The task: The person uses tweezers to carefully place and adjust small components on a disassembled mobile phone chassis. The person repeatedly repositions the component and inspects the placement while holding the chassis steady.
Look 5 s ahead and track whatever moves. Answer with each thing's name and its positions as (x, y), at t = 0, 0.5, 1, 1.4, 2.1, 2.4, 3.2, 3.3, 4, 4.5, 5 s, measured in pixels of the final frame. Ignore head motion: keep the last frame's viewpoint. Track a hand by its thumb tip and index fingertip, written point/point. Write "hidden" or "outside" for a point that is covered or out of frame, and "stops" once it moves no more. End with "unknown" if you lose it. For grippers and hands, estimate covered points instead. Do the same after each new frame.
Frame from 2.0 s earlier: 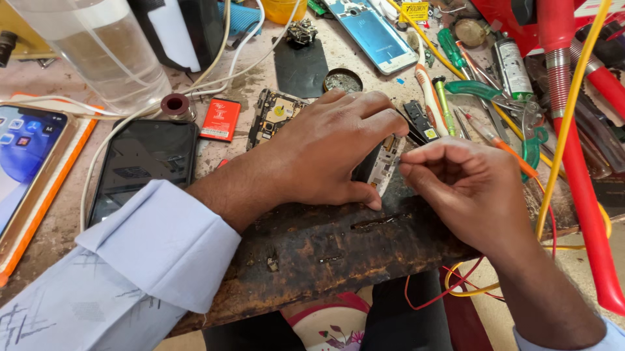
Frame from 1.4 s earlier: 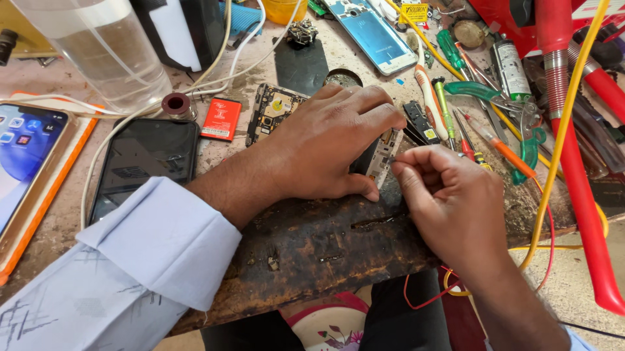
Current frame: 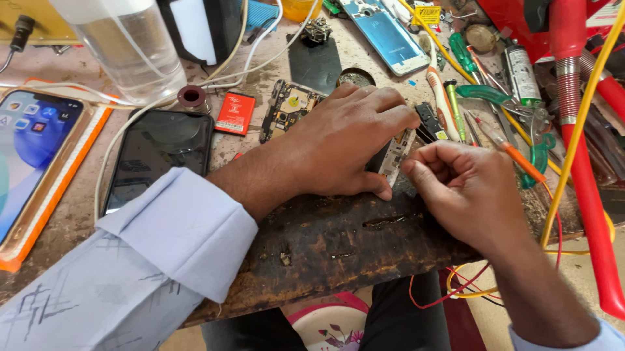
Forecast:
tiny metal phone component: (403, 160) (408, 159) (406, 164) (453, 161) (412, 159) (407, 158) (402, 154) (402, 157) (433, 157) (420, 164) (411, 155)
right hand: (413, 168)/(414, 169) (417, 170)/(416, 155) (413, 173)/(414, 162) (467, 166)/(459, 143) (419, 168)/(418, 150) (421, 164)/(417, 151) (419, 162)/(412, 153) (421, 165)/(412, 156) (442, 166)/(444, 153) (435, 172)/(435, 157) (418, 163)/(418, 151)

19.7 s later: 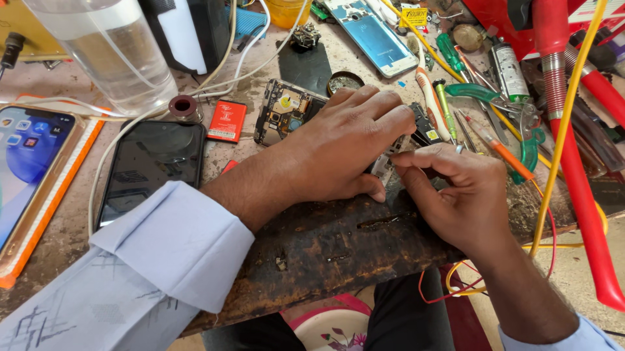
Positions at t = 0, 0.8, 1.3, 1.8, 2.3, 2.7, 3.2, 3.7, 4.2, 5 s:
disassembled phone chassis: (287, 106) (285, 107) (287, 106) (287, 106) (290, 106) (286, 111) (278, 126) (280, 125) stops
tiny metal phone component: (391, 162) (388, 161) (388, 161) (410, 146) (412, 150) (405, 151) (387, 175) (383, 177) stops
left hand: (381, 197)/(408, 130) (380, 196)/(406, 126) (380, 196)/(405, 127) (379, 196)/(408, 126) (384, 197)/(410, 120) (382, 195)/(402, 123) (375, 219)/(394, 133) (374, 214)/(380, 125) (371, 214)/(378, 126) (369, 214)/(378, 127)
right hand: (407, 168)/(400, 159) (400, 168)/(394, 158) (404, 169)/(401, 159) (417, 159)/(417, 145) (422, 154)/(416, 144) (413, 161)/(413, 144) (404, 188)/(393, 172) (408, 195)/(391, 177) (413, 202)/(389, 175) (413, 203)/(390, 178)

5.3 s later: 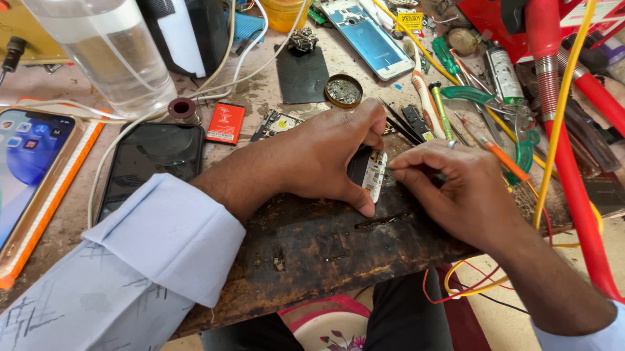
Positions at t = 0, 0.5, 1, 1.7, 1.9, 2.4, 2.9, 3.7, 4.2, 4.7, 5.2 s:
disassembled phone chassis: (281, 124) (283, 124) (277, 125) (273, 130) (272, 129) (271, 131) (271, 129) (270, 132) stops
tiny metal phone component: (389, 168) (389, 168) (396, 162) (389, 169) (384, 168) (383, 165) (380, 172) (388, 176) (380, 181) (392, 166) (383, 180)
left hand: (368, 214)/(376, 127) (371, 214)/(377, 127) (376, 211)/(395, 125) (372, 209)/(380, 131) (373, 210)/(379, 132) (373, 207)/(377, 129) (370, 209)/(377, 130) stops
right hand: (402, 174)/(397, 167) (401, 174)/(399, 166) (407, 169)/(405, 158) (399, 168)/(396, 162) (397, 172)/(393, 166) (393, 172)/(387, 166) (390, 175)/(388, 167) (399, 182)/(398, 171) (395, 195)/(386, 182) (403, 172)/(403, 158) (399, 186)/(396, 179)

